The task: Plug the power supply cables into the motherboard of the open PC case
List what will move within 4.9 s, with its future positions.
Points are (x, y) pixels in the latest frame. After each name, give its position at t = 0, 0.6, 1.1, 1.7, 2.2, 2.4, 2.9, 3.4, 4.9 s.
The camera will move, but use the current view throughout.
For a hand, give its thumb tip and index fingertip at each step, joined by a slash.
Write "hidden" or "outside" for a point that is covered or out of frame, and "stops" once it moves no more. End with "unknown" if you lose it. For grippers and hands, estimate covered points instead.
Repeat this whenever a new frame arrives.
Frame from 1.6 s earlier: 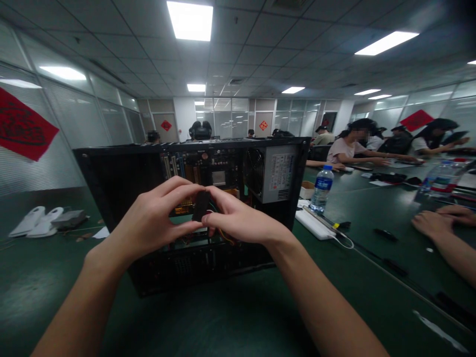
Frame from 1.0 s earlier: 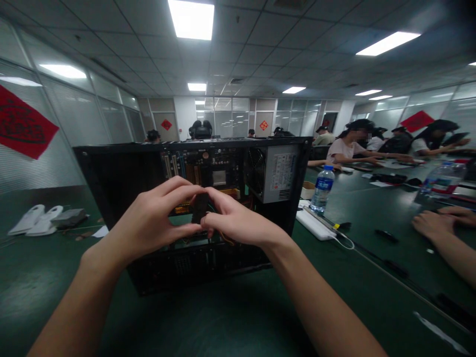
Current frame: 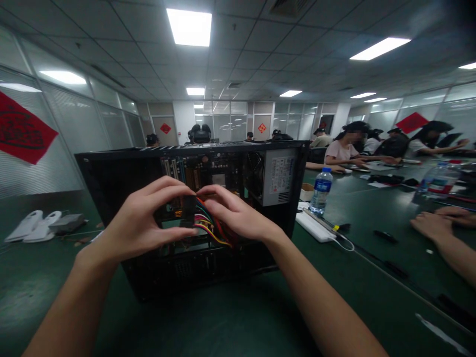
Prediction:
multicolored power cable bundle with black connector: (199, 215) (211, 218) (216, 217) (219, 215) (220, 219) (220, 221) stops
left hand: (195, 231)/(196, 197) (206, 221)/(205, 200) (206, 212)/(213, 200) (213, 210)/(217, 210) (213, 217)/(219, 214) (214, 216)/(218, 214) (213, 218)/(216, 214) stops
right hand: (204, 207)/(196, 195) (208, 214)/(196, 211) (213, 209)/(211, 206) (234, 211)/(230, 208) (234, 213)/(228, 211) (232, 214)/(228, 212) (232, 215)/(225, 214) (231, 215)/(225, 212) (228, 219)/(223, 217)

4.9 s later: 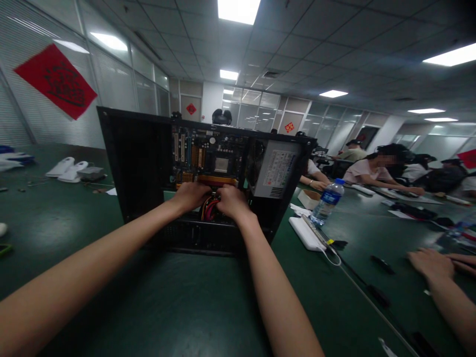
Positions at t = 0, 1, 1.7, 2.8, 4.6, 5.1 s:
left hand: (209, 196)/(209, 195) (214, 202)/(207, 208) (212, 208)/(206, 210) (212, 205)/(205, 209) (208, 195)/(209, 196) (199, 207)/(207, 206)

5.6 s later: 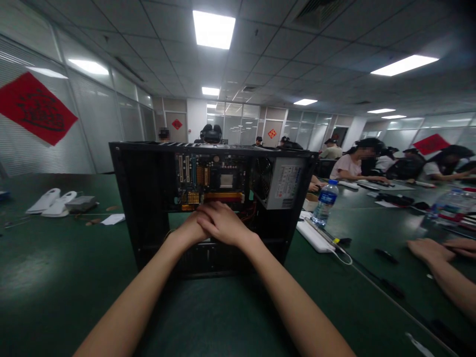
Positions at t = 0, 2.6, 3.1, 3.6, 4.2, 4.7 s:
left hand: (216, 223)/(222, 218) outside outside outside outside (190, 255)/(193, 252)

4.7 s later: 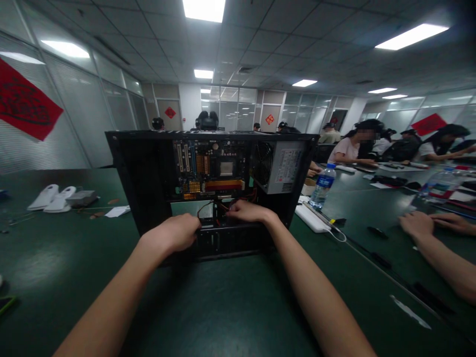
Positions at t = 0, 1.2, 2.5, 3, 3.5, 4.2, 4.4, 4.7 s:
multicolored power cable bundle with black connector: (225, 207) (209, 224) (231, 208) (235, 208) (236, 206) (237, 204) (236, 204) (233, 206)
left hand: (195, 240)/(197, 238) (203, 223)/(208, 215) (231, 222)/(234, 202) (229, 219)/(233, 198) (229, 220)/(238, 192) (223, 212)/(236, 192) (222, 211)/(235, 193) (225, 215)/(236, 190)
right hand: (226, 215)/(230, 223) (213, 229)/(228, 224) (235, 238)/(241, 232) (231, 221)/(242, 224) (236, 210)/(231, 209) (238, 204)/(227, 195) (236, 204)/(226, 195) (234, 206)/(222, 196)

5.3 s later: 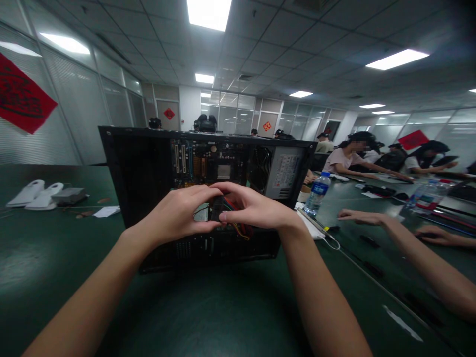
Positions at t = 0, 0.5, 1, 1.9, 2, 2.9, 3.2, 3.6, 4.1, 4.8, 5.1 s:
multicolored power cable bundle with black connector: (221, 209) (226, 200) (219, 206) (220, 205) (219, 206) (222, 206) stops
left hand: (215, 222)/(223, 197) (221, 203)/(221, 199) (214, 198)/(213, 210) (217, 204)/(212, 209) (217, 204)/(212, 209) (218, 216)/(217, 223) (220, 214)/(217, 222) (221, 213)/(217, 220) (223, 210)/(219, 210) stops
right hand: (220, 220)/(207, 191) (219, 185)/(220, 173) (223, 187)/(222, 182) (223, 195)/(224, 193) (223, 196)/(223, 195) (224, 198)/(228, 200) (229, 199)/(226, 200) (231, 202)/(228, 201) stops

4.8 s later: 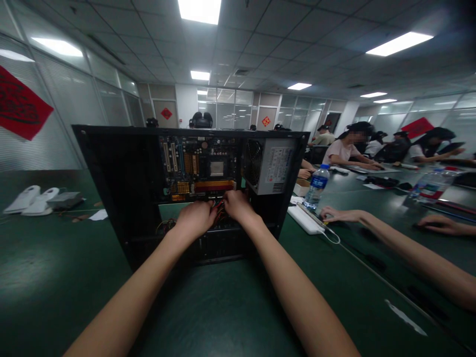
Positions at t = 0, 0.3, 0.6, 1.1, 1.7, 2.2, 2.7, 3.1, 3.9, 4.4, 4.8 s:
left hand: (216, 210)/(212, 210) (219, 210)/(211, 210) (219, 209)/(212, 210) (210, 213)/(210, 208) (215, 210)/(222, 206) (218, 210)/(223, 201) (217, 211)/(224, 204) (211, 202)/(211, 205) (188, 209)/(190, 214) (187, 211)/(186, 217) (192, 203)/(190, 206)
right hand: (226, 200)/(223, 202) (226, 200)/(224, 202) (227, 201)/(224, 202) (201, 201)/(198, 197) (198, 207)/(198, 200) (199, 207)/(199, 194) (202, 205)/(202, 193) (214, 200)/(211, 206) (215, 217)/(212, 215) (210, 209)/(210, 211) (211, 204)/(211, 205)

